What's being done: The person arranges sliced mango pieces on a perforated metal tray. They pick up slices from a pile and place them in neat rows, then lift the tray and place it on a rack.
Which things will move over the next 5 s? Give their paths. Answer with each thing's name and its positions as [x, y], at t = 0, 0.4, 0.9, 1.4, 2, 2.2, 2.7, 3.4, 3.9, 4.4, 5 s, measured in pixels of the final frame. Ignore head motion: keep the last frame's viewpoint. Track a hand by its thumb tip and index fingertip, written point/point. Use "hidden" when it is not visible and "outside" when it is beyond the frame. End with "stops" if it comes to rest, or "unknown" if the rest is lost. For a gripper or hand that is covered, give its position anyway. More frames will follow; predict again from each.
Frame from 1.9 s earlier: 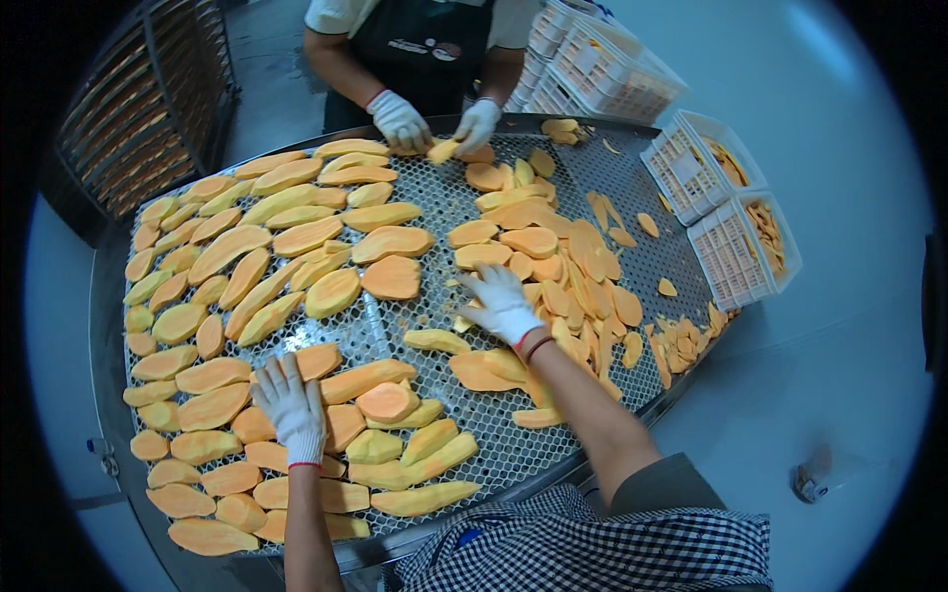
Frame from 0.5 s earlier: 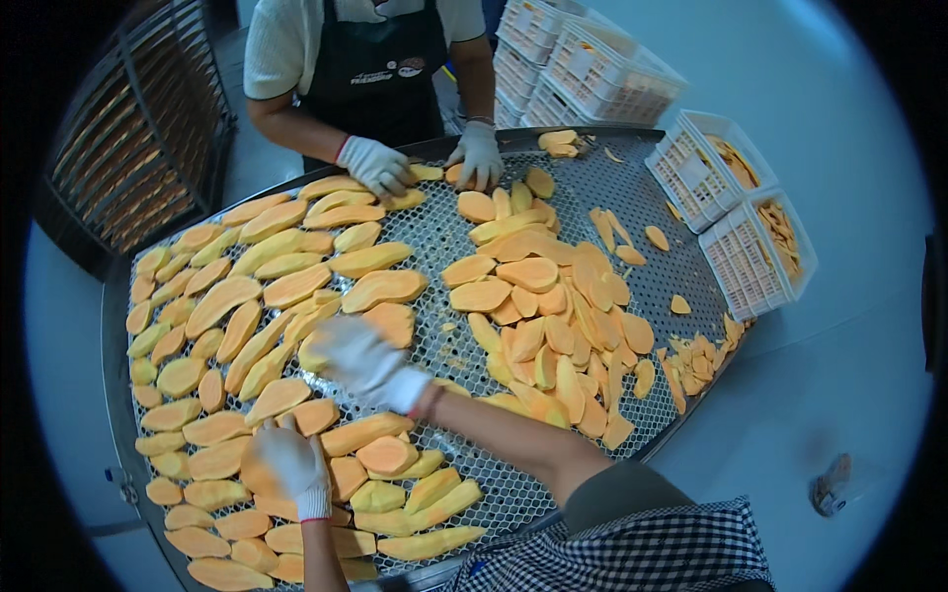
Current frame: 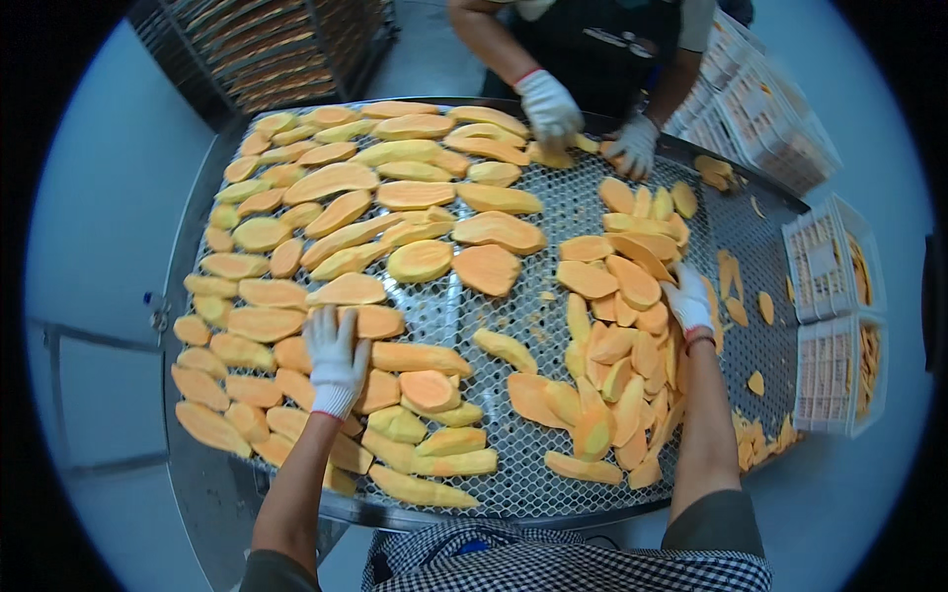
long pointed yellow mango slice: hidden [517, 311] [540, 298] [430, 332] [483, 326] stops
oval orange mango slice: hidden hidden hidden hidden hidden [581, 269] [438, 295] stops
left hand: [361, 344]/[347, 314] [370, 341]/[354, 310] [370, 343]/[355, 311] [366, 343]/[351, 311] [443, 350]/[435, 316] [451, 348]/[444, 314] [439, 355]/[432, 323] [425, 410]/[419, 378] [461, 502]/[457, 474] [475, 516]/[475, 492] [471, 524]/[471, 503]
right hand: [662, 281]/[671, 263] [528, 342]/[515, 324] [549, 331]/[549, 305] [461, 345]/[450, 315] [538, 300]/[551, 264] [583, 282]/[587, 258] [453, 312]/[449, 275] [630, 286]/[639, 276] [638, 270]/[644, 254] [574, 399]/[582, 370] [664, 336]/[676, 330]

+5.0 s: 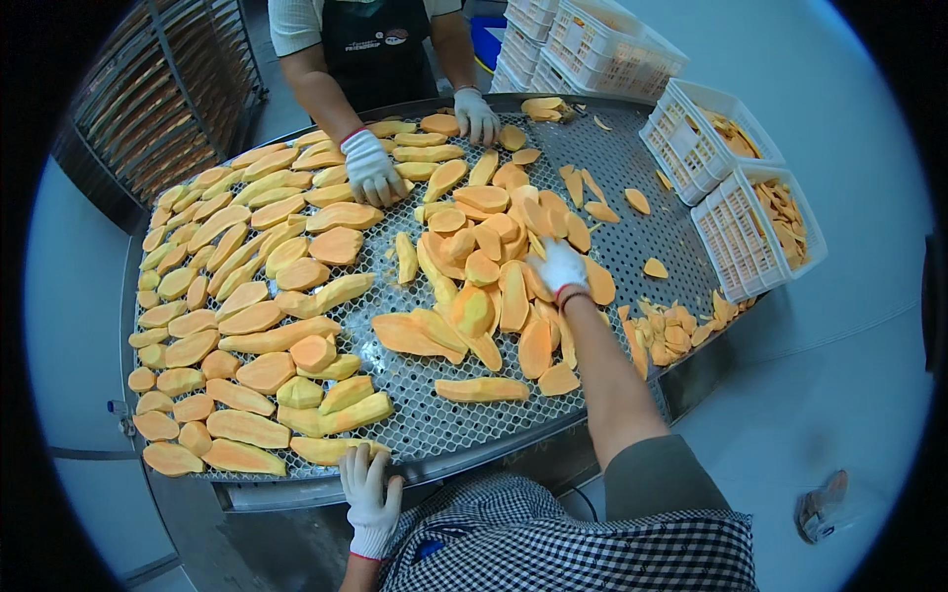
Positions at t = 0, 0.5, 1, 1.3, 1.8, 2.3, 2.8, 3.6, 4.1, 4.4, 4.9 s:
yellow oblong mango slice: hidden [531, 269] [410, 421] [417, 435] stops
long narrow orange mango slice: [481, 389] [481, 389] [481, 389] [460, 380] [426, 408] stops
broad orange mango slice: [407, 334] [407, 334] [407, 334] [407, 334] [399, 330] [408, 377] stops
thick round orange mango slice: [313, 352] [313, 352] [313, 352] [313, 352] [313, 352] [313, 352] [313, 352] [304, 342] [299, 337] [294, 336] [242, 342]
yellow almond-shaped mango slice: hidden hidden hidden hidden hidden hidden [435, 304] [433, 304] [415, 343] [423, 339] [423, 339]
left hand: [397, 482]/[384, 456] [374, 473]/[358, 449] [388, 458]/[366, 431] [409, 456]/[391, 425] [423, 451]/[404, 414] [436, 451]/[415, 411] [443, 440]/[414, 395] [344, 372]/[315, 339] [306, 349]/[296, 328] [290, 341]/[284, 325] [237, 350]/[231, 334]
right hand: [527, 259]/[542, 252] [542, 279]/[532, 277] [433, 429]/[419, 405] [464, 388]/[466, 361] [419, 359]/[416, 327] [436, 372]/[423, 342] [440, 333]/[444, 303] [436, 321]/[445, 293] [417, 352]/[410, 325] [340, 353]/[338, 349] [410, 320]/[409, 303]

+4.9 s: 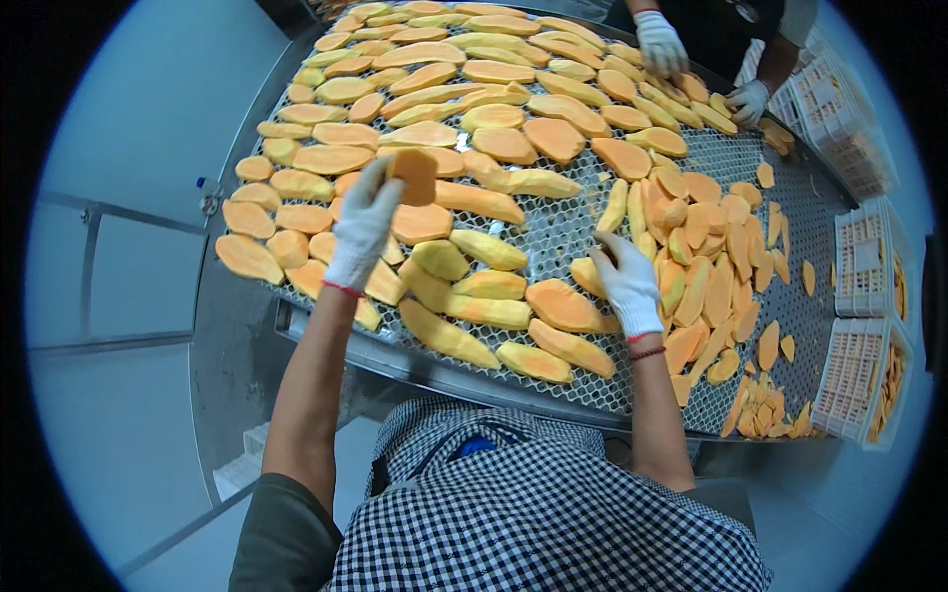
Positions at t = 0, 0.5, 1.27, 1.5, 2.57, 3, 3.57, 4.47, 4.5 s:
thick round orange mango slice: [413, 176] [544, 300] [541, 250] [537, 251] [547, 257] stops
narrow curved yellow mango slice: [613, 207] [613, 207] [613, 207] [613, 207] [560, 205] [482, 220] stops
slender yellow mango slice: [637, 212] [637, 212] [637, 212] [637, 212] [637, 212] [637, 212] [622, 203] [572, 236] [573, 237]
left hand: [400, 181]/[399, 162] [536, 351]/[543, 307] [516, 286]/[510, 241] [515, 285]/[509, 246] [490, 285]/[487, 245] [474, 274]/[474, 237] [478, 280]/[475, 242] [553, 263]/[556, 222] [553, 263]/[557, 222]
right hand: [594, 251]/[598, 233] [564, 277]/[549, 264] [551, 277]/[558, 247] [537, 279]/[541, 250] [560, 238]/[573, 202] [509, 238]/[516, 221] [601, 220]/[628, 208] [625, 226]/[641, 204] [632, 225]/[652, 205]

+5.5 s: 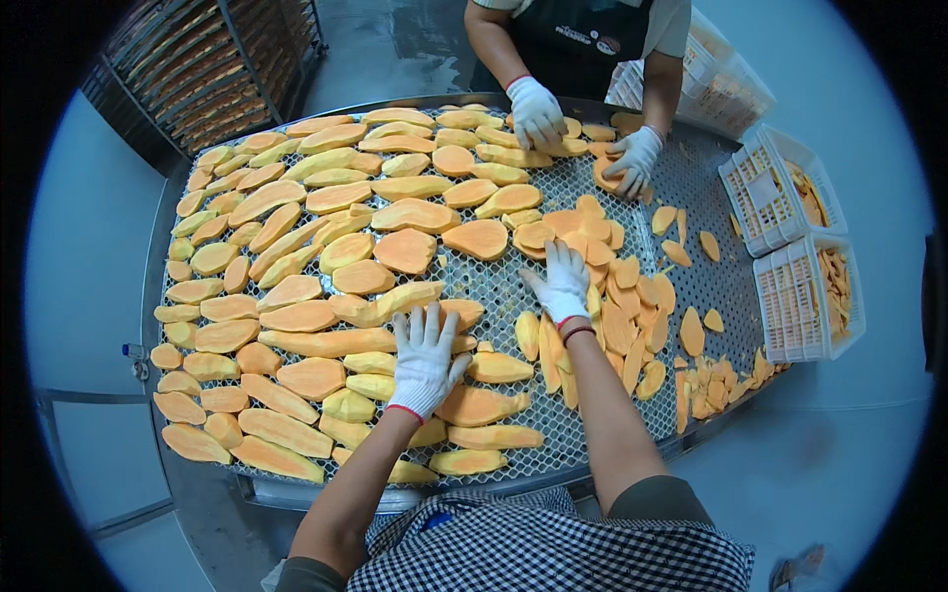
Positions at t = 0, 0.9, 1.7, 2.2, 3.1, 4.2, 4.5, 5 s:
small yellow-orange mango piece: hidden [458, 273] [461, 281] hidden hidden [497, 342] stops
yellow-rimmed oval mango slice: hidden [564, 287] [553, 291] [560, 276] [539, 249] [455, 279] stops
lumpy round orange mango piece: hidden hidden hidden hidden [525, 282] [510, 294] [499, 307] [499, 307]
left hand: [464, 360]/[449, 316] [459, 363]/[447, 319] [472, 308]/[471, 276] [470, 294]/[463, 269] [512, 346]/[514, 329] [458, 312]/[449, 278] [452, 314]/[444, 279] [497, 446]/[490, 409]
right hand: [521, 272]/[546, 241] [465, 280]/[475, 265] [549, 314]/[568, 277] [554, 292]/[566, 277] [535, 289]/[538, 260] [512, 303]/[518, 277] [514, 312]/[528, 282] [577, 339]/[596, 312]

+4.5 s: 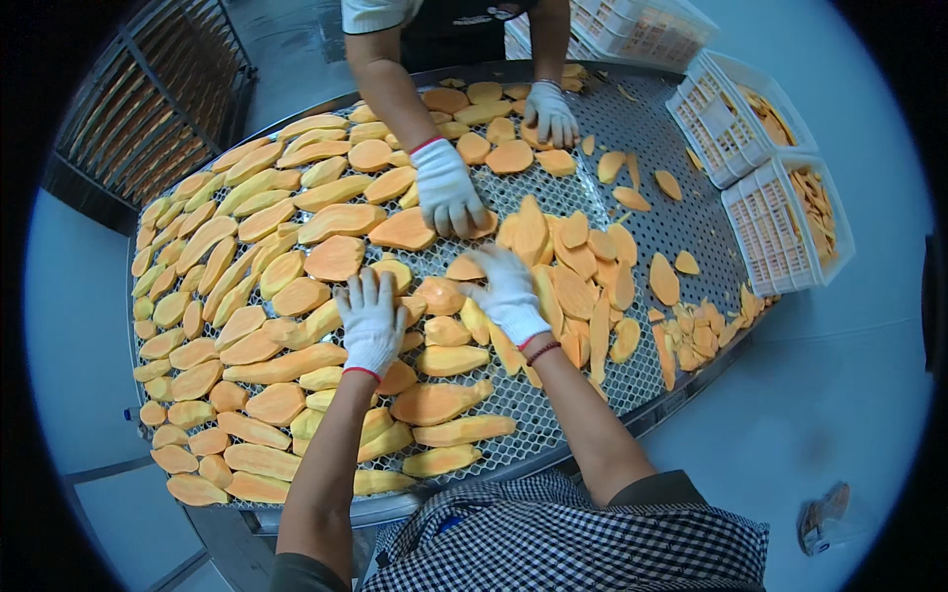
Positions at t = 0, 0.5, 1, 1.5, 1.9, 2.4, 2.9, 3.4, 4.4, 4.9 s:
large yellow-orange oval mango slice: hidden hidden [504, 311] [552, 311] [571, 394] [551, 434] stops
short orange oval mango slice: hidden hidden hidden hidden [590, 340] [590, 340] [544, 384] [526, 396] stops
long yellow mango strip: hidden hidden hidden hidden [517, 313] [517, 313] [517, 313] [509, 327] [527, 364] [527, 364]
small round mango slice: hidden hidden hidden hidden [570, 321] [570, 321] [570, 321] [570, 321] [544, 325] [537, 336]
left hand: [401, 309]/[384, 276] [471, 438]/[455, 401] [467, 499]/[447, 478] [482, 490]/[464, 476] [500, 471]/[481, 459] [526, 451]/[501, 417] [530, 445]/[498, 405] [532, 440]/[510, 398] [534, 401]/[512, 362] [445, 337]/[437, 312]
right hand: [463, 295]/[473, 261] [538, 310]/[554, 278] [499, 321]/[519, 276] [548, 308]/[546, 275] [564, 394]/[547, 363] [543, 417]/[526, 400] [547, 393]/[541, 352] [534, 344]/[518, 309] [556, 319]/[539, 299] [530, 347]/[531, 320]

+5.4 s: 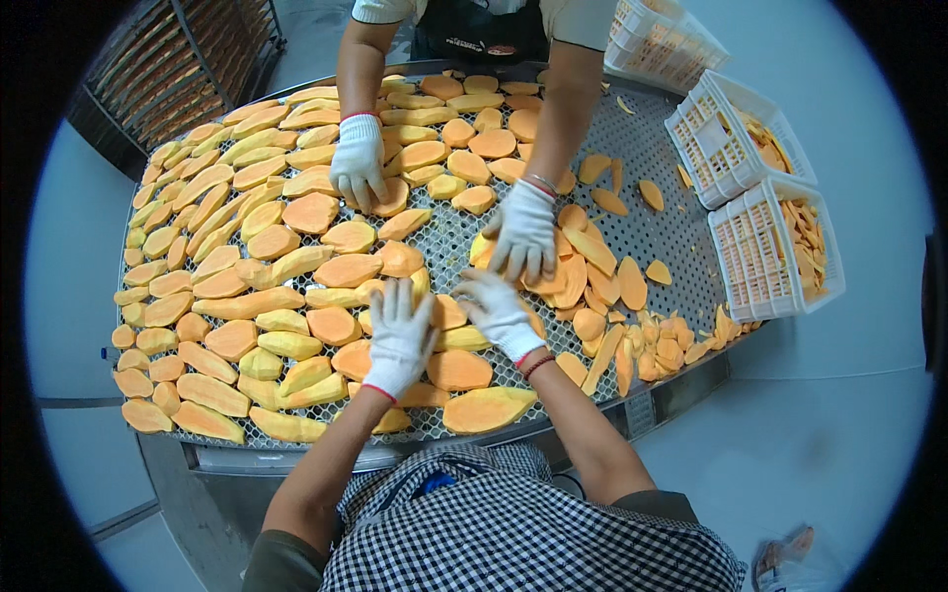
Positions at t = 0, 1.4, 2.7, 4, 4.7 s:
long yellow-orange mango slice: hidden [531, 261] [490, 346] [564, 388] [564, 388]
left hand: [431, 330]/[427, 296] [449, 349]/[444, 313] [548, 384]/[550, 344] [545, 413]/[520, 365] [544, 409]/[519, 364]
right hand: [467, 305]/[465, 286] [532, 289]/[550, 259] [588, 362]/[584, 339] [544, 335]/[543, 303] [576, 337]/[566, 322]

